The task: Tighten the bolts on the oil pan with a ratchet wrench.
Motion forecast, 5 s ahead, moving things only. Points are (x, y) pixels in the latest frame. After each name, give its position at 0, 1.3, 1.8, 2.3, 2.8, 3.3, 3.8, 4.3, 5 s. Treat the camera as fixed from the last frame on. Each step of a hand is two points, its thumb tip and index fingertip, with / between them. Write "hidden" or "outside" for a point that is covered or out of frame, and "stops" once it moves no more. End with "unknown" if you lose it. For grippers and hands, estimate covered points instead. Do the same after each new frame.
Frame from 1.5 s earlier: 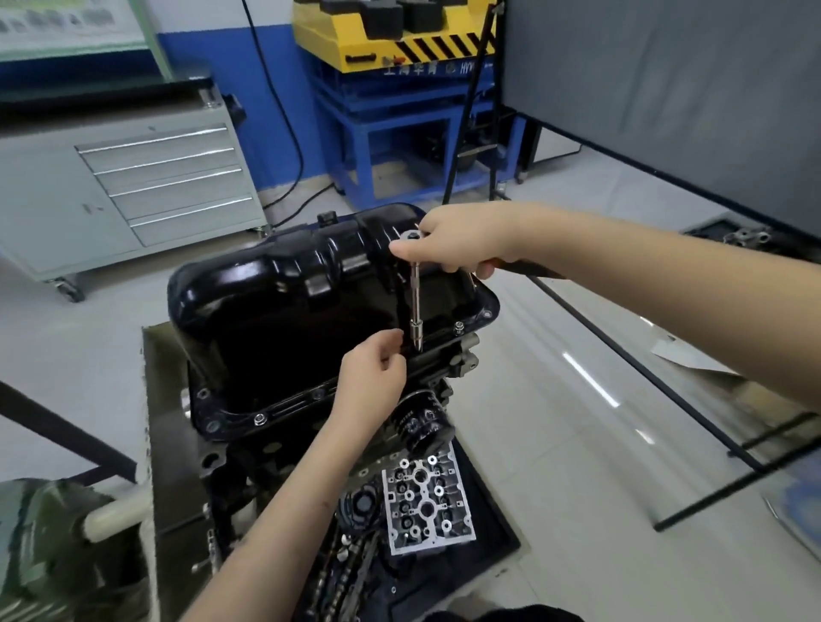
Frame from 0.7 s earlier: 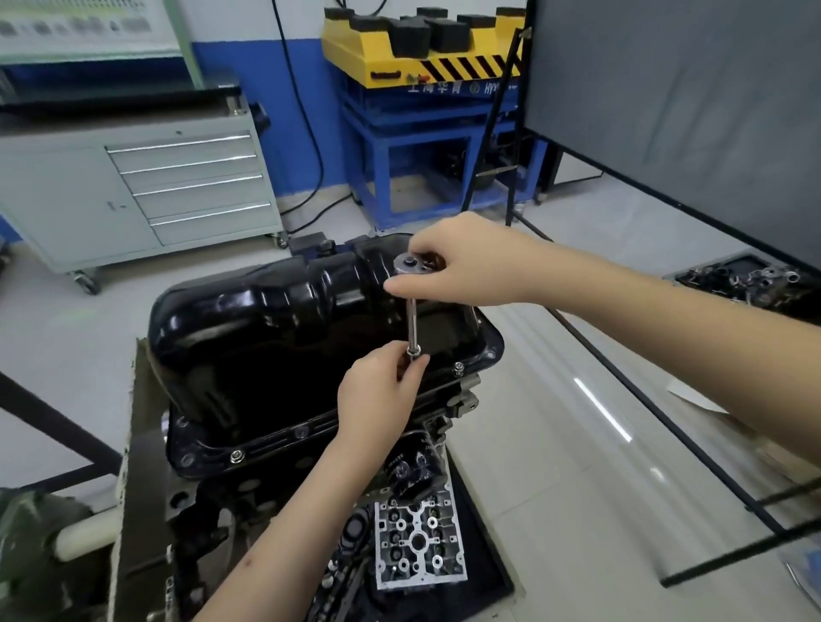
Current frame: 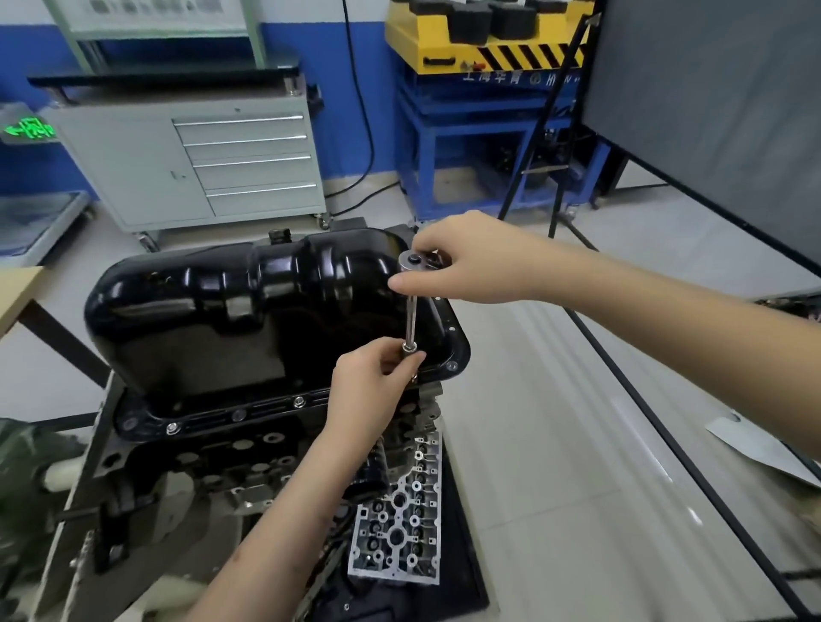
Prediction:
right hand: (383, 277)/(445, 273) (402, 294)/(451, 261) (416, 300)/(442, 260) (428, 290)/(414, 269) (422, 286)/(407, 277) (409, 289)/(448, 262) (409, 291)/(447, 263) (413, 291)/(427, 265) (404, 295)/(432, 262)

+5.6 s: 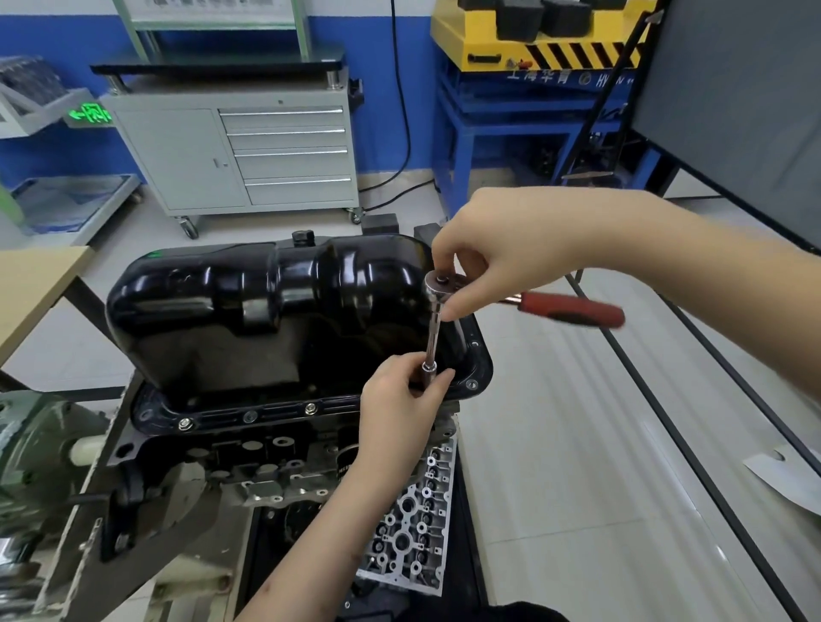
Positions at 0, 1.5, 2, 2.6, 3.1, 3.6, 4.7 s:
left hand: (447, 368)/(436, 360) (439, 362)/(434, 368) (438, 366)/(427, 380) (438, 359)/(424, 380) (442, 361)/(427, 374) (442, 365)/(431, 367) (446, 367)/(429, 379)
right hand: (430, 312)/(446, 280) (429, 299)/(422, 281) (420, 313)/(435, 291) (431, 300)/(445, 284) (417, 314)/(445, 280) (427, 320)/(454, 289) (427, 320)/(439, 285)

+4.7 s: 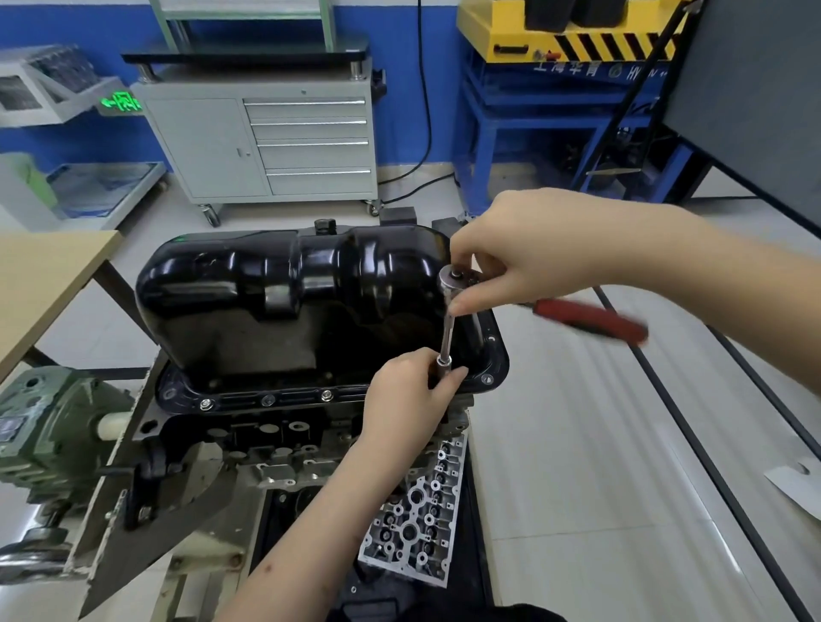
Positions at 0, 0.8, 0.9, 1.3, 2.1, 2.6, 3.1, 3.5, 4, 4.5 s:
ratchet wrench with red handle and socket extension: (454, 282) (450, 285) (451, 286) (462, 285) (448, 286) (451, 284) (449, 287) (453, 285) (443, 294) (464, 284)
right hand: (447, 310)/(460, 277) (442, 304)/(474, 282) (451, 298)/(457, 290) (448, 310)/(496, 277) (444, 303)/(459, 287) (436, 313)/(481, 283) (443, 314)/(452, 282) (452, 304)/(430, 289) (441, 316)/(458, 296) (451, 315)/(482, 281)

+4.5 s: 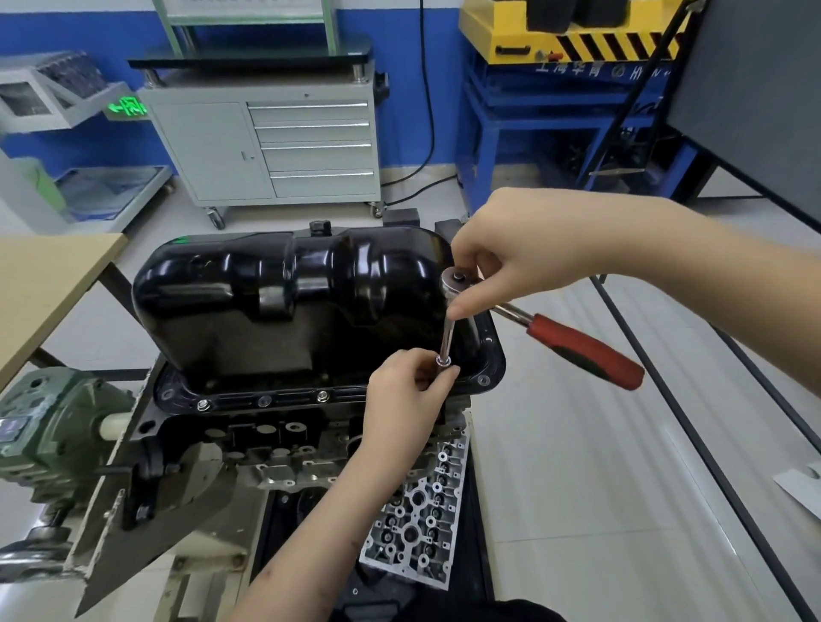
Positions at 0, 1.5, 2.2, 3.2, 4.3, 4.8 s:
ratchet wrench with red handle and socket extension: (457, 285) (438, 290) (439, 288) (444, 283) (449, 283) (441, 289)
right hand: (440, 316)/(474, 282) (443, 297)/(414, 286) (442, 290)/(398, 275) (439, 298)/(449, 276) (439, 304)/(454, 275) (439, 299)/(436, 279)

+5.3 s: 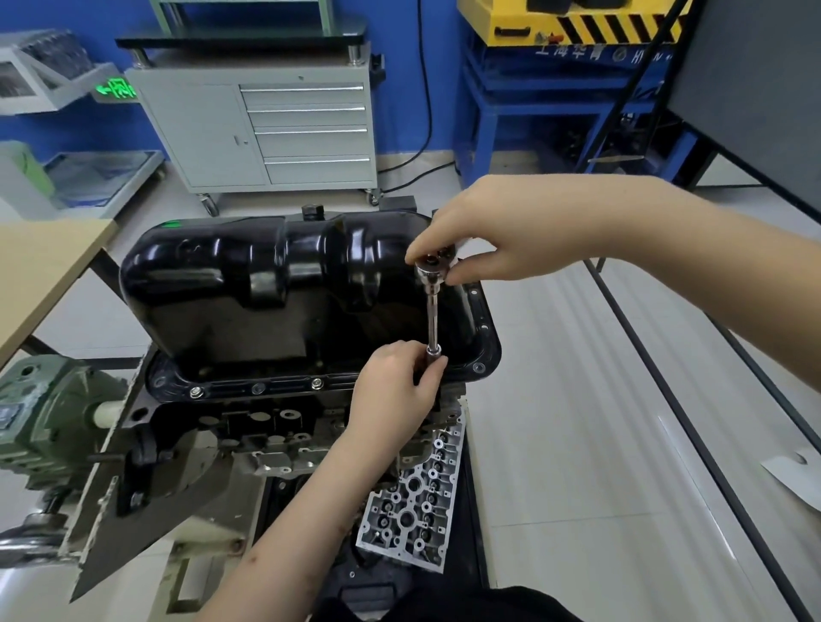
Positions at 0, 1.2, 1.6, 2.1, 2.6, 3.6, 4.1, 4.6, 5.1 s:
ratchet wrench with red handle and socket extension: (432, 274) (444, 267) (439, 270) (443, 270) (438, 294) (469, 136) (454, 70) (358, 29) (275, 83)
left hand: (443, 351)/(432, 361) (450, 343)/(433, 349) (450, 343)/(434, 352) (434, 265)/(486, 243) (454, 238)/(477, 268) (442, 261)/(442, 251) (429, 174)/(423, 168) (351, 150)/(335, 134) (272, 167)/(257, 155)
right hand: (436, 274)/(402, 267) (430, 280)/(478, 257) (426, 290)/(475, 268) (423, 281)/(457, 289) (421, 273)/(430, 294) (425, 100)/(455, 127) (431, 17)/(465, 52) outside/(350, 10) (241, 49)/(274, 75)

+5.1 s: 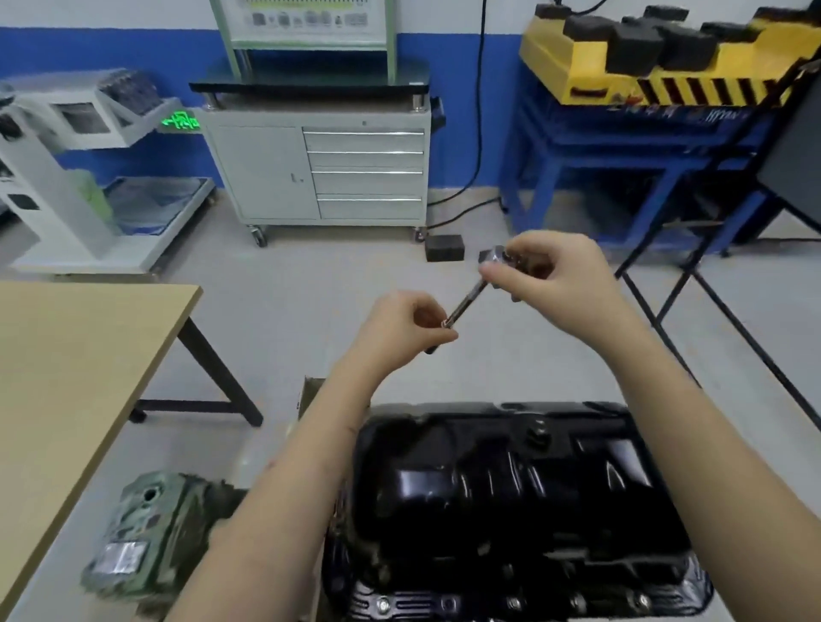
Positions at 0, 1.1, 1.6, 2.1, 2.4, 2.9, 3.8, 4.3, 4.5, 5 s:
ratchet wrench with red handle and socket extension: (488, 272) (482, 329) (476, 330) (421, 336) (404, 338) (388, 348) (391, 334) (394, 339) (393, 340) (389, 346)
left hand: (455, 337)/(447, 331) (441, 379)/(438, 373) (435, 381)/(440, 373) (397, 398)/(407, 384) (395, 403)/(401, 392) (393, 404)/(399, 394) (397, 402)/(386, 406) (398, 399)/(391, 401) (396, 401)/(394, 393) (397, 403)/(392, 405)
right hand: (480, 260)/(499, 274) (467, 325)/(479, 327) (462, 324)/(474, 328) (408, 329)/(417, 334) (390, 328)/(402, 333) (378, 345)/(367, 337) (381, 338)/(404, 323) (394, 337)/(384, 329) (372, 338)/(408, 324) (382, 345)/(374, 330)

